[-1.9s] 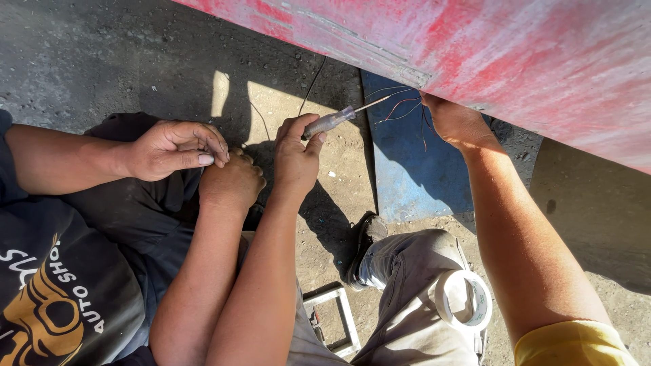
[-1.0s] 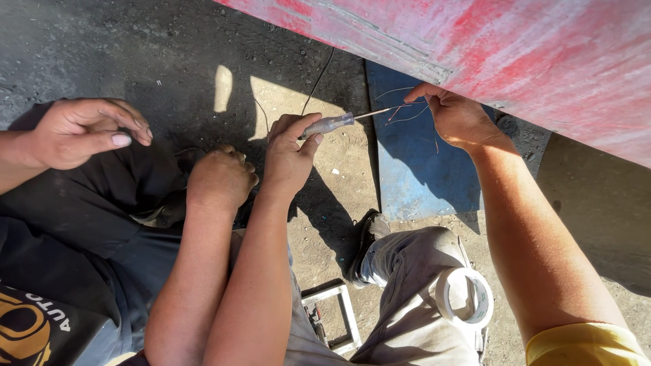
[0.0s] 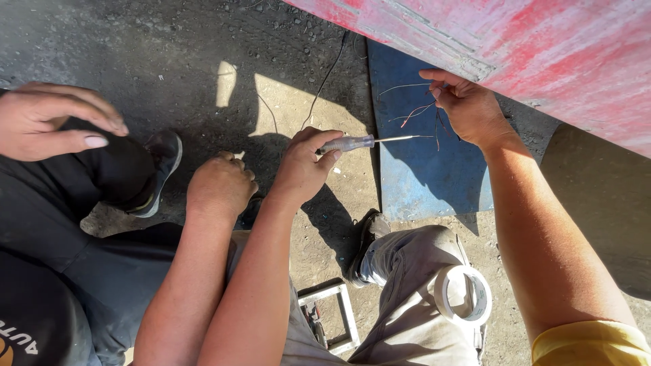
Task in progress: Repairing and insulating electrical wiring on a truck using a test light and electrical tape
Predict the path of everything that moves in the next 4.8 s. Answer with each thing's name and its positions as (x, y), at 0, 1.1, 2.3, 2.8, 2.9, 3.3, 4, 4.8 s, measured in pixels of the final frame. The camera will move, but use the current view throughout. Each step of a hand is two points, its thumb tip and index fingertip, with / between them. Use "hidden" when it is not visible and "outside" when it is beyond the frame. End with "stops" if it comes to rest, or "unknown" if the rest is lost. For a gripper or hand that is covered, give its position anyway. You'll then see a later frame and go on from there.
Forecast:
clear-handled test light: (354, 143) (357, 137) (361, 138) (344, 122) (343, 123) (346, 122) (341, 123) (302, 175)
bundle of thin colored wires: (425, 106) (422, 100) (426, 102) (416, 116) (414, 119) (411, 113) (428, 99) (428, 104)
left hand: (339, 154)/(342, 135) (341, 153)/(343, 134) (342, 149)/(346, 131) (328, 140)/(327, 122) (329, 139)/(327, 122) (330, 139)/(329, 122) (326, 142)/(324, 124) (288, 202)/(288, 183)
right hand: (440, 92)/(422, 73) (430, 114)/(430, 98) (433, 118)/(432, 108) (419, 132)/(430, 116) (420, 130)/(428, 119) (425, 131)/(425, 116) (427, 130)/(420, 127) (430, 128)/(431, 121)

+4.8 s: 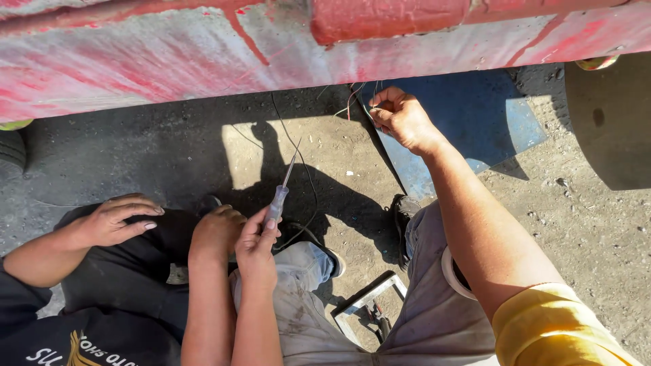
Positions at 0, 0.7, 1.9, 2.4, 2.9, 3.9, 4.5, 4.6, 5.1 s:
clear-handled test light: (279, 198) (277, 195) (287, 194) (288, 193) (286, 194) (285, 193) (283, 193) (284, 192) (324, 141)
bundle of thin colored wires: (360, 96) (354, 109) (374, 111) (383, 115) (381, 113) (372, 112) (373, 111) (372, 111) (379, 112)
left hand: (274, 223)/(271, 209) (272, 216)/(270, 204) (281, 216)/(280, 204) (281, 216)/(280, 204) (280, 216)/(278, 204) (280, 214)/(278, 202) (278, 214)/(277, 203) (278, 214)/(276, 202) (314, 164)/(305, 148)
right hand: (372, 114)/(371, 107) (397, 85)/(393, 87) (444, 79)/(448, 73) (437, 76)/(437, 75) (421, 79)/(416, 81) (404, 81)/(397, 88) (416, 79)/(418, 84) (412, 80)/(413, 85) (393, 93)/(387, 91)

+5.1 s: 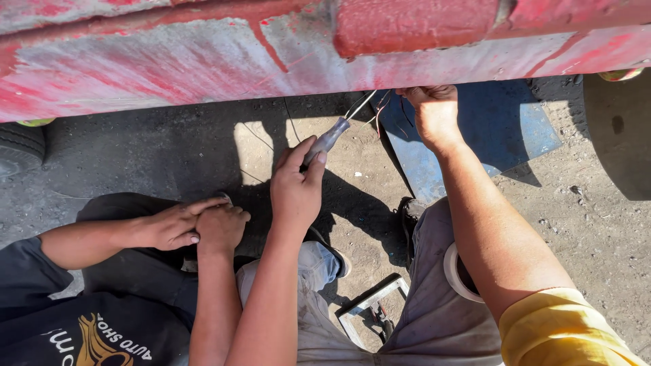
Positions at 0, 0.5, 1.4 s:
clear-handled test light: (333, 134) (344, 117) (351, 121)
left hand: (323, 157)/(314, 141) (338, 140)/(330, 121) (330, 170)/(313, 147)

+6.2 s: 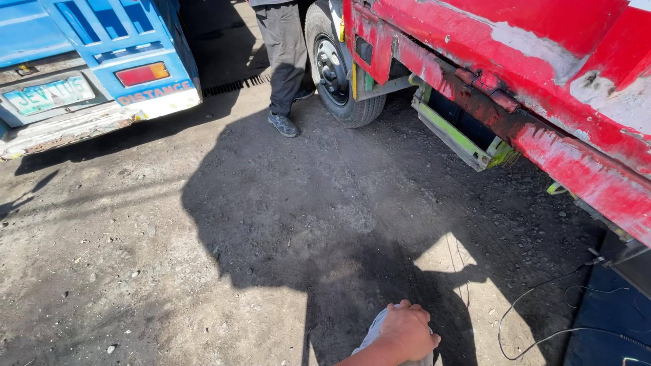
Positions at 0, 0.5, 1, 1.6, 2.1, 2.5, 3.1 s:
left hand: (433, 338)/(421, 328) (433, 337)/(421, 324) (428, 330)/(418, 320) stops

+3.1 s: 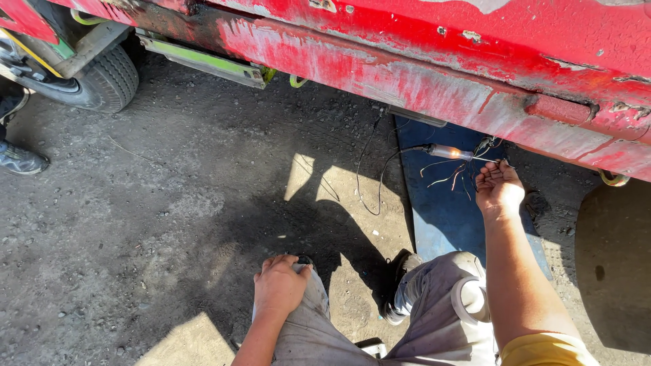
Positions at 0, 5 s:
left hand: (308, 269)/(296, 264) (351, 292)/(333, 273)
right hand: (507, 163)/(501, 163) (296, 243)/(320, 226)

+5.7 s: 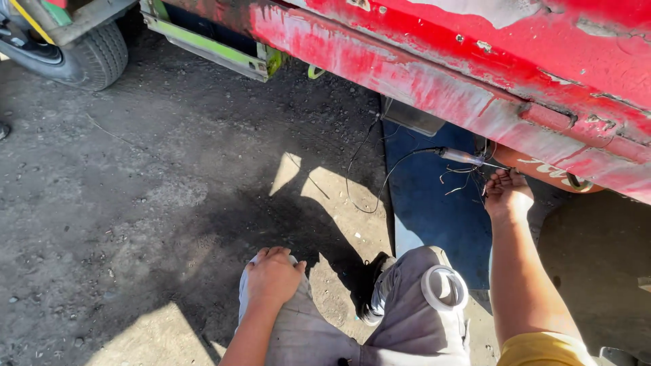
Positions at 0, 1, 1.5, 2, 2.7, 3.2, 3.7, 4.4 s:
clear-handled test light: (463, 157) hidden hidden hidden (466, 173) (454, 168) stops
bundle of thin colored wires: (470, 173) hidden hidden hidden (473, 194) (466, 189) stops

